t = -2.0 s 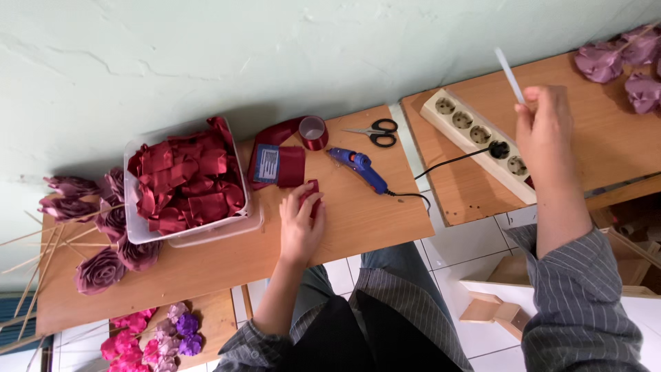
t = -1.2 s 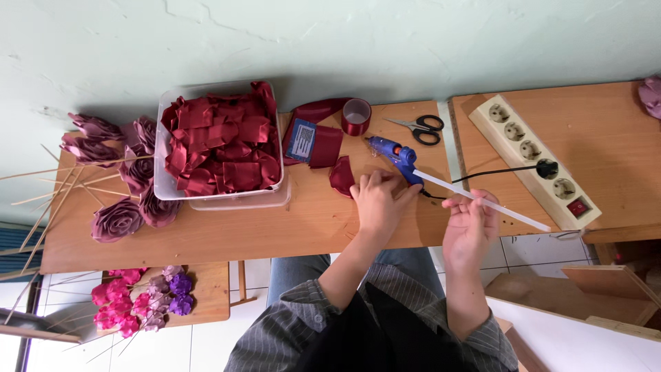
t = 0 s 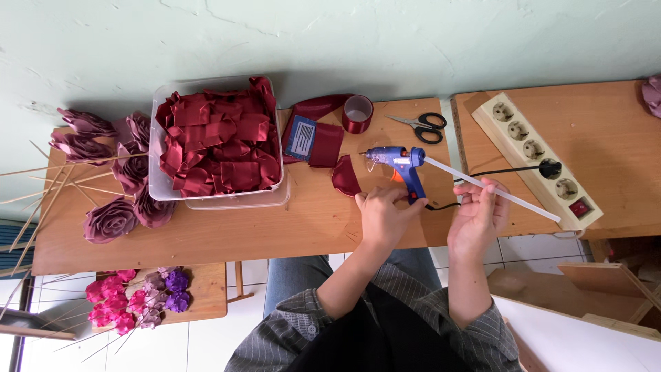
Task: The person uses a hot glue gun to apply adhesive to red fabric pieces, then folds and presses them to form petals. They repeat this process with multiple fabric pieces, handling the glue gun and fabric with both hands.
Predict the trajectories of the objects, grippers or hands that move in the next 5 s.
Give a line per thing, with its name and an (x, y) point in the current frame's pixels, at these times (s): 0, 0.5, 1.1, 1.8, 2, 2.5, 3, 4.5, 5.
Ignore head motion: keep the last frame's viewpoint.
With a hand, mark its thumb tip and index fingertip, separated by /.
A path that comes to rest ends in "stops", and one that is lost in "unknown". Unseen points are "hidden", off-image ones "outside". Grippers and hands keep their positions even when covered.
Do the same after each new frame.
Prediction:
translucent glue stick: (492, 189) (491, 184) (494, 158) (483, 157) (487, 157) (485, 167) (490, 172) (495, 202) (494, 196)
blue hot glue gun: (400, 163) (402, 172) (402, 171) (402, 169) (404, 169) (404, 169) (407, 168) (403, 179) (399, 178)
left hand: (427, 200)/(410, 197) (425, 211)/(407, 207) (423, 210)/(409, 207) (424, 208)/(408, 205) (422, 208)/(409, 204) (422, 208)/(408, 205) (422, 209)/(408, 206) (342, 174)/(338, 170) (342, 178)/(339, 172)
right hand: (494, 188)/(488, 183) (496, 181)/(489, 179) (495, 150)/(487, 157) (461, 151)/(465, 160) (453, 148)/(462, 159) (454, 148)/(456, 160) (398, 183)/(407, 177) (390, 187)/(399, 197) (389, 186)/(399, 197)

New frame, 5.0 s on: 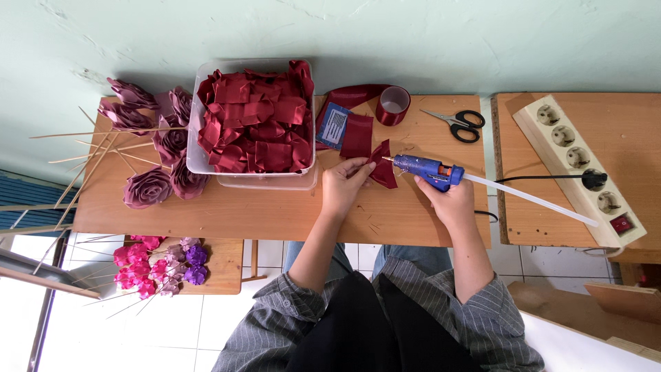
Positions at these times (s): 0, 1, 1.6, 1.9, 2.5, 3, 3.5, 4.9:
translucent glue stick: (532, 198) (531, 198) (531, 197) (532, 188) (530, 191) (530, 190) (531, 203) (519, 194)
blue hot glue gun: (431, 172) (434, 169) (436, 171) (428, 174) (431, 172) (433, 171) (435, 161) (444, 149)
folded red ribbon petal: (382, 165) (381, 163) (376, 158) (374, 156) (372, 157) (372, 156) (371, 157) (378, 162)
left hand: (371, 166)/(369, 161) (369, 163)/(366, 159) (364, 159)/(362, 155) (364, 159)/(362, 156) (358, 158)/(357, 155) (358, 158)/(356, 155) (356, 158)/(355, 155) (368, 165)/(364, 158)
right hand: (419, 179)/(428, 191) (421, 178)/(428, 189) (421, 182)/(427, 190) (418, 181)/(425, 189) (419, 183)/(427, 194) (418, 183)/(429, 196) (426, 169)/(436, 175) (403, 190)/(420, 165)

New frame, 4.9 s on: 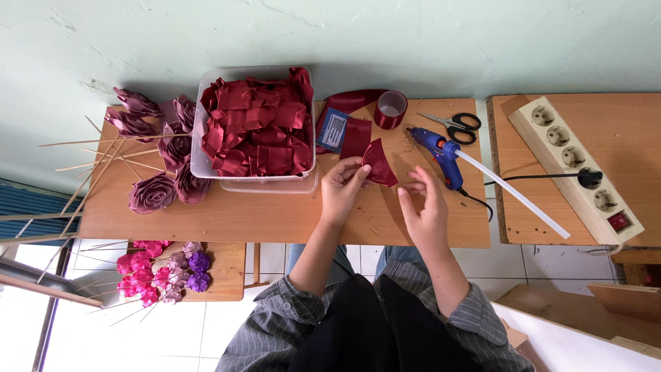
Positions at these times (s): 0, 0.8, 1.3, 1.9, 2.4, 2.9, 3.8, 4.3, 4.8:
folded red ribbon petal: (378, 164) (387, 162) (392, 160) (391, 160) (390, 163) (394, 163) (397, 173) stops
left hand: (368, 167)/(364, 160) (375, 174)/(365, 159) (385, 186)/(393, 182) (383, 183)/(392, 180) (387, 186)/(390, 182) (394, 188)/(390, 182) (397, 197)/(382, 185) (394, 196)/(372, 181) (390, 194)/(363, 175)
right hand: (402, 190)/(418, 165) (395, 181)/(415, 162) (397, 182)/(415, 164) (397, 186)/(415, 164) (400, 186)/(407, 179) (401, 189)/(409, 187) (398, 190)/(418, 183) (396, 192)/(419, 180) (401, 192)/(424, 179)

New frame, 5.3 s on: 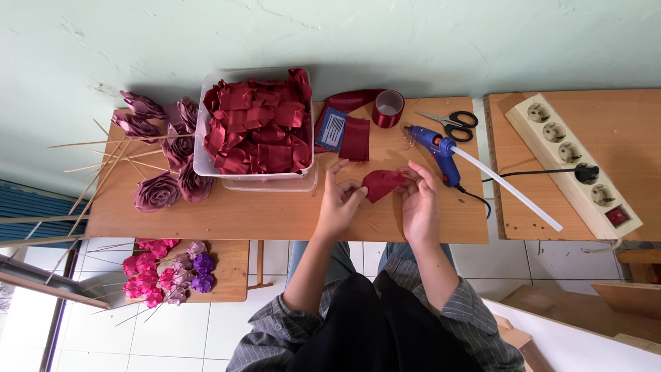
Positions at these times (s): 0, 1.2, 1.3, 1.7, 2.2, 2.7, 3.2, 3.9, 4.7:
folded red ribbon petal: (383, 184) (364, 198) (364, 197) (363, 194) (367, 197) (376, 207) (381, 172) (378, 164) (377, 164)
left hand: (364, 189)/(347, 161) (348, 188)/(334, 156) (348, 187)/(334, 155) (347, 183)/(336, 155) (353, 184)/(346, 162) (364, 195)/(354, 171) (351, 171)/(348, 151) (367, 186)/(373, 182) (367, 187)/(367, 183)
right hand: (422, 180)/(412, 161) (499, 212)/(480, 210) (517, 217)/(503, 214) (592, 258)/(589, 254) (485, 287)/(491, 308) (396, 201)/(396, 187) (392, 175)/(394, 169) (392, 169)/(394, 162) (377, 184)/(381, 178)

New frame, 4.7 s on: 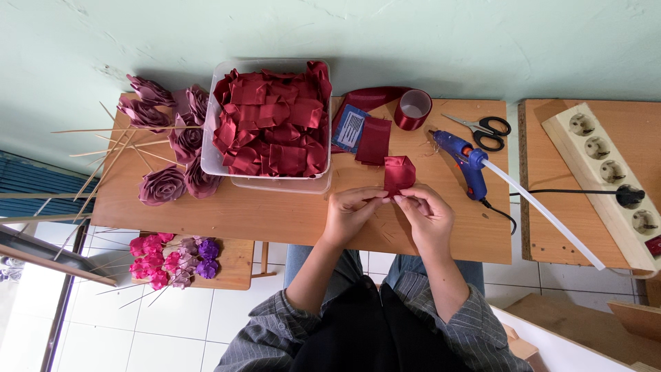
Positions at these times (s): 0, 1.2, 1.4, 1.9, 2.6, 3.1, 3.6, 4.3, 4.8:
folded red ribbon petal: (399, 176) (397, 187) (396, 186) (396, 186) (396, 180) (340, 182) (213, 110) (254, 96) (254, 96)
left hand: (386, 199)/(386, 195) (387, 200)/(358, 170) (387, 200)/(357, 167) (385, 199)/(357, 175) (387, 200)/(378, 172) (347, 191)/(333, 168) (221, 119)/(199, 95) (220, 114)/(224, 101) (403, 199)/(398, 190)
right hand: (397, 197)/(402, 191) (394, 196)/(414, 191) (396, 195)/(420, 185) (396, 195)/(421, 188) (397, 195)/(418, 174) (401, 191)/(405, 187) (401, 192)/(404, 189) (399, 194)/(400, 189) (392, 198)/(405, 176)

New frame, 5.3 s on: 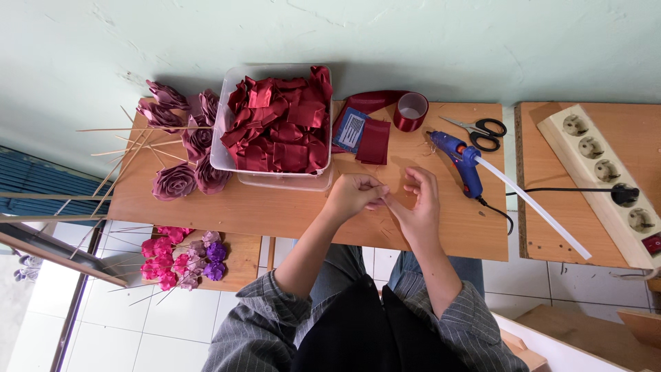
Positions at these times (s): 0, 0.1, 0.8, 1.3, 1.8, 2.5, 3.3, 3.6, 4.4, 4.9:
flat red ribbon piece: (373, 142) (373, 142) (373, 142) (373, 142) (373, 142) (373, 142) (378, 143) (381, 149) (411, 172) (406, 177)
left hand: (387, 189)/(386, 192) (386, 187)/(386, 190) (368, 166)/(351, 181) (388, 181)/(388, 164) (385, 179)/(393, 176) (365, 167)/(373, 155) (368, 161)/(372, 161) (370, 167)/(371, 167) (385, 195)/(396, 183) (383, 179)/(377, 157)
right hand: (385, 193)/(407, 168) (383, 193)/(407, 168) (382, 192)/(409, 168) (379, 196)/(403, 166) (381, 199)/(403, 163) (383, 196)/(404, 164) (397, 192)/(399, 193) (415, 184)/(410, 201) (417, 180)/(418, 179) (413, 179)/(419, 177)

